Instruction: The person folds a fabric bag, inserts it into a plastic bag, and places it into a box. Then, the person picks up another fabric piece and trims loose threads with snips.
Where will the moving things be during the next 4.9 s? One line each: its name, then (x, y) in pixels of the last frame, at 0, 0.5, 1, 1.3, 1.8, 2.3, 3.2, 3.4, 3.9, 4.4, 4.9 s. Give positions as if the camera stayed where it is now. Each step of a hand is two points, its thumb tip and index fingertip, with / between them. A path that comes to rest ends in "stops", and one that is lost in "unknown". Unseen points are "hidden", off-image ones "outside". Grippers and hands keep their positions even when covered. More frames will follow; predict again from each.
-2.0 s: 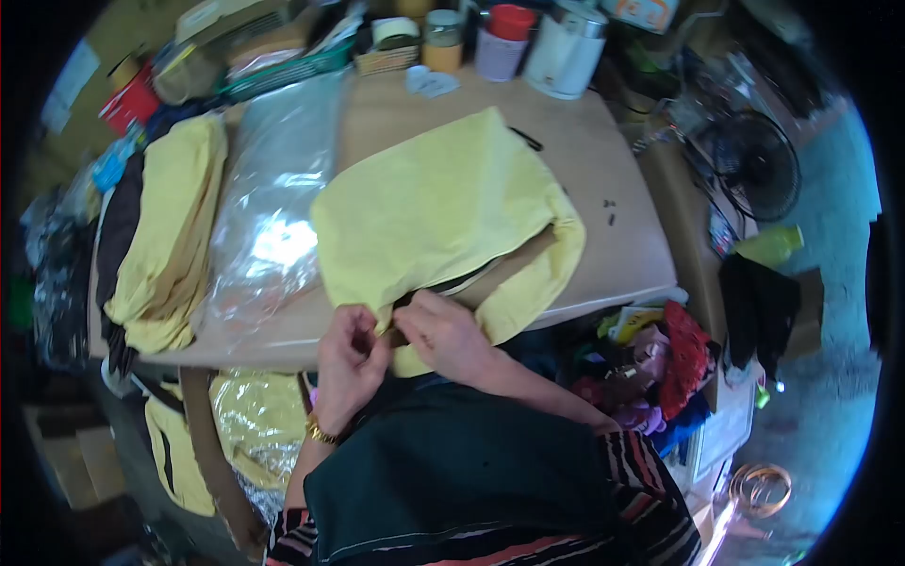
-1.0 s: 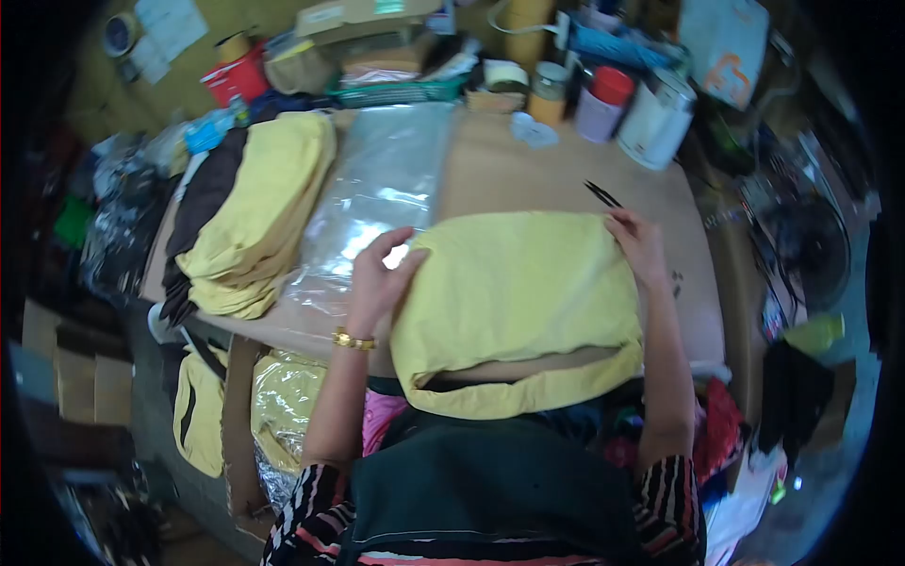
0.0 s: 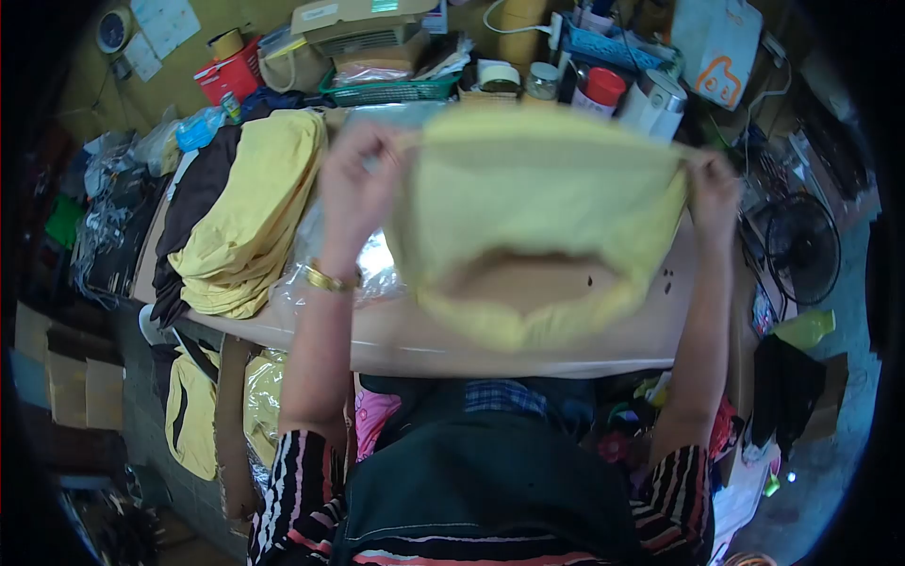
yellow fabric shoulder bag: (537, 205) (526, 263) (523, 266) (515, 263) (517, 260) (537, 266) (517, 269) (516, 269) (520, 268) (517, 271) (513, 271)
left hand: (404, 156)/(404, 154) (409, 314)/(423, 305) (421, 290)/(424, 282) (426, 293)/(431, 282) (455, 296)/(453, 286) (434, 284)/(429, 267) (436, 302)/(430, 297) (435, 304)/(431, 296) (438, 293)/(429, 285) (441, 298)/(427, 301) (455, 313)/(447, 303)
right hand: (687, 161)/(686, 170) (629, 318)/(627, 314) (631, 288)/(629, 275) (622, 281)/(621, 270) (613, 286)/(617, 283) (658, 267)/(660, 267) (625, 284)/(620, 291) (626, 285)/(621, 291) (631, 285)/(626, 290) (627, 285)/(623, 290) (531, 296)/(541, 274)

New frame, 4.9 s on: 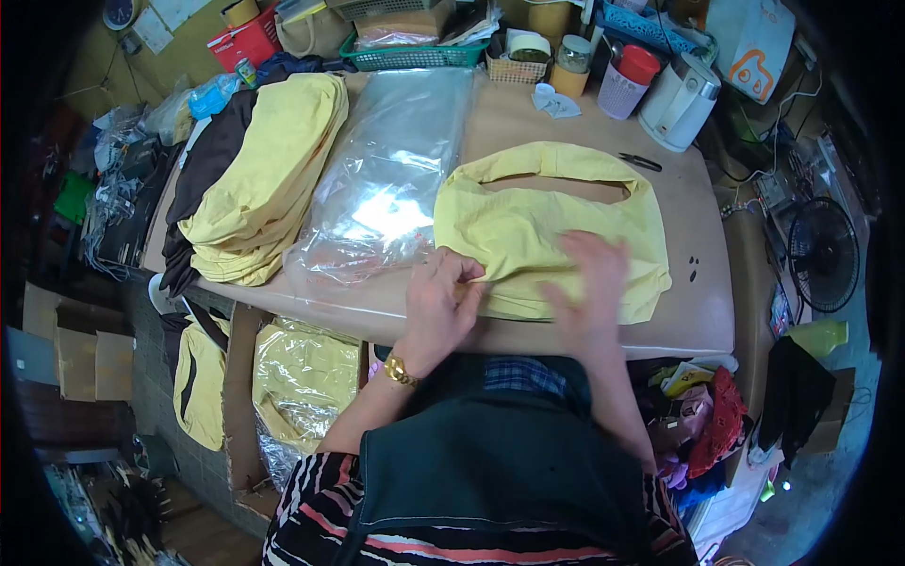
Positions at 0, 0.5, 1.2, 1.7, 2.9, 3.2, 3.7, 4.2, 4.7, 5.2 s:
yellow fabric shoulder bag: (544, 245) (547, 240) (550, 238) (552, 243) (574, 280) (576, 272) (578, 256) (614, 245) (593, 249) (615, 269)
left hand: (481, 286)/(473, 274) (482, 286)/(484, 279) (477, 283)/(469, 262) (471, 286)/(465, 274) (404, 250)/(403, 262) (407, 239)/(396, 264) (639, 273)/(628, 259) (633, 209)/(623, 205) (649, 234)/(637, 233) (601, 293)/(598, 275)
right hand: (563, 273)/(576, 249) (491, 272)/(500, 271) (501, 271)/(509, 272) (495, 276)/(493, 271) (653, 286)/(654, 290) (664, 250)/(660, 257) (680, 258)/(670, 259) (649, 299)/(636, 313) (639, 293)/(628, 313) (658, 266)/(668, 264)

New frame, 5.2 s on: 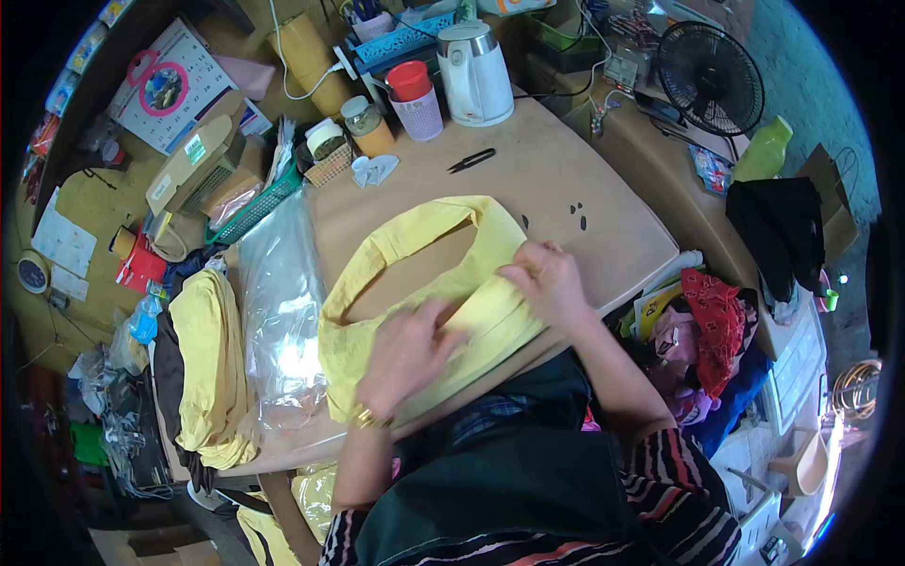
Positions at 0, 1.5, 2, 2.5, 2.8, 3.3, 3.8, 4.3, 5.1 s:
yellow fabric shoulder bag: (441, 314) (415, 328) (416, 302) (429, 292) (402, 312) (411, 311) (414, 313) (408, 328) (439, 309)
left hand: (457, 334)/(444, 321) (340, 376)/(338, 374) (320, 327)/(329, 339) (307, 319)/(312, 324) (366, 391)/(371, 379) (382, 366)/(385, 374) (381, 365)/(389, 376) (341, 348)/(342, 348) (372, 307)/(356, 292)
right hand: (506, 264)/(517, 253) (570, 234)/(566, 233) (535, 232)/(537, 233) (536, 228)/(540, 224) (378, 288)/(386, 270) (317, 322)/(349, 305) (313, 302)/(352, 294) (357, 316)/(370, 303) (503, 254)/(504, 258)

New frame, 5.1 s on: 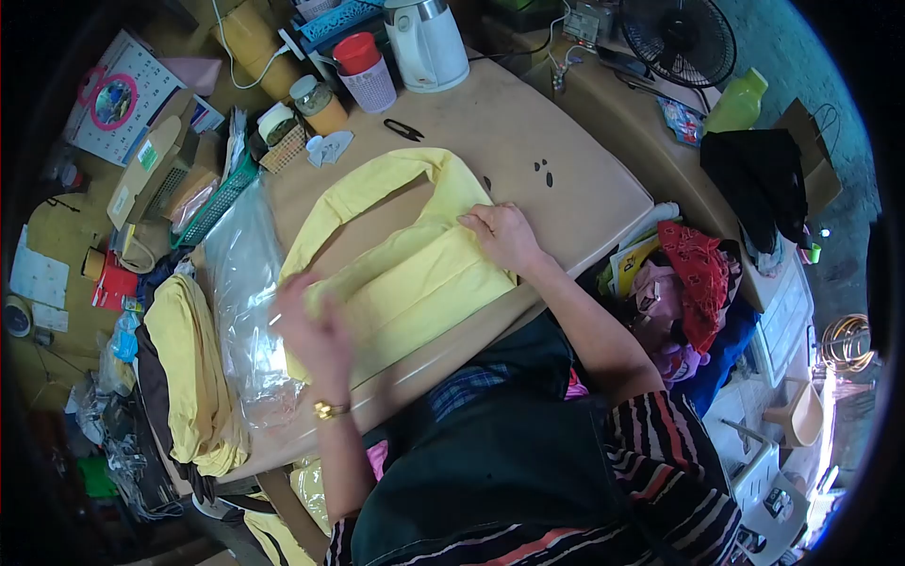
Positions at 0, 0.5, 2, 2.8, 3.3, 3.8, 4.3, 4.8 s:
yellow fabric shoulder bag: (403, 283) (415, 275) (393, 278) (386, 257) (394, 290) (434, 279) (412, 296) (418, 299)
left hand: (332, 290)/(314, 275) (469, 214)/(456, 224) (327, 360)/(325, 357) (387, 298)/(345, 267) (407, 349)/(361, 313) (443, 359)/(402, 304) (537, 343)/(533, 287) (546, 355)/(531, 290)
right hand: (465, 219)/(467, 223) (511, 271)/(517, 268) (521, 248)/(513, 248) (427, 257)/(429, 206) (453, 267)/(455, 212) (568, 257)/(549, 227) (518, 263)/(517, 258) (544, 264)/(541, 258)

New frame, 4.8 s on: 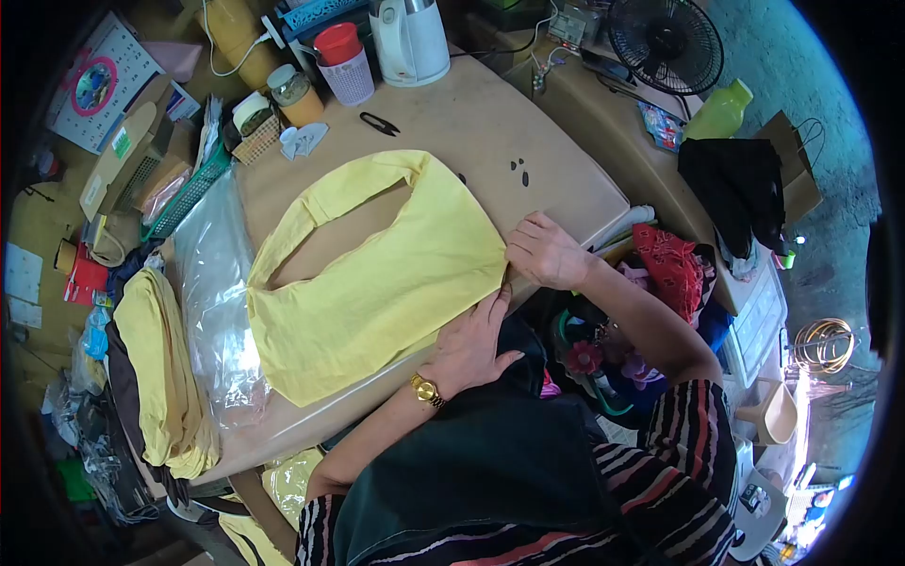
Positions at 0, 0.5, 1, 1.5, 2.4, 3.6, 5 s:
yellow fabric shoulder bag: (389, 297) (368, 289) (358, 299) (362, 295) (363, 308) (395, 301) (394, 318)
left hand: (519, 356)/(504, 290) (474, 378)/(458, 332) (311, 381)/(303, 374) (367, 339)/(333, 303) (400, 364)/(359, 317) (461, 222)/(454, 190) (288, 287)/(270, 270)
right hand: (518, 263)/(515, 258) (451, 311)/(446, 254) (473, 315)/(439, 272) (402, 326)/(385, 275) (261, 273)/(277, 270) (438, 304)/(435, 248) (436, 201)/(425, 162)

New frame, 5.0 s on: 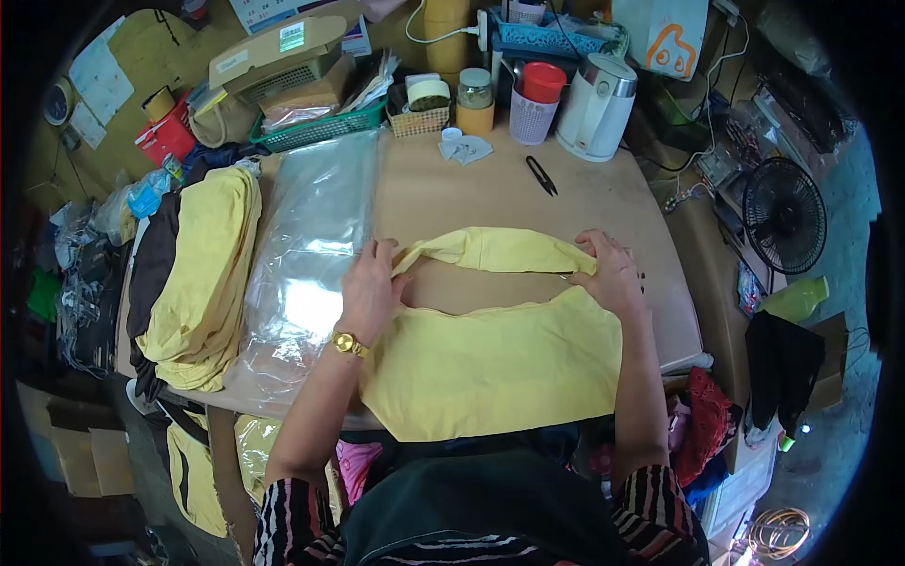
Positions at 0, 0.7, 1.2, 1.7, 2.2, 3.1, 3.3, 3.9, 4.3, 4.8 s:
yellow fabric shoulder bag: (492, 361) (473, 332) (396, 285) (409, 293) (388, 302) (389, 303) (388, 299) (400, 300) (396, 292) (406, 287)
left hand: (402, 280)/(394, 255) (376, 166)/(376, 165) (496, 269)/(505, 272) (491, 338)/(470, 326) (499, 272)/(479, 286) (490, 239)/(466, 260) (486, 230)/(468, 247) (474, 366)/(450, 358) (472, 290)/(457, 302) (476, 331)/(446, 338)
right hand: (574, 279)/(583, 242) (581, 296)/(589, 280) (533, 266)/(507, 276) (528, 263)/(514, 268) (516, 267)/(502, 281) (494, 288)/(497, 296) (503, 277)/(492, 288) (502, 261)/(492, 264) (495, 278)/(486, 278) (490, 308)/(477, 310)

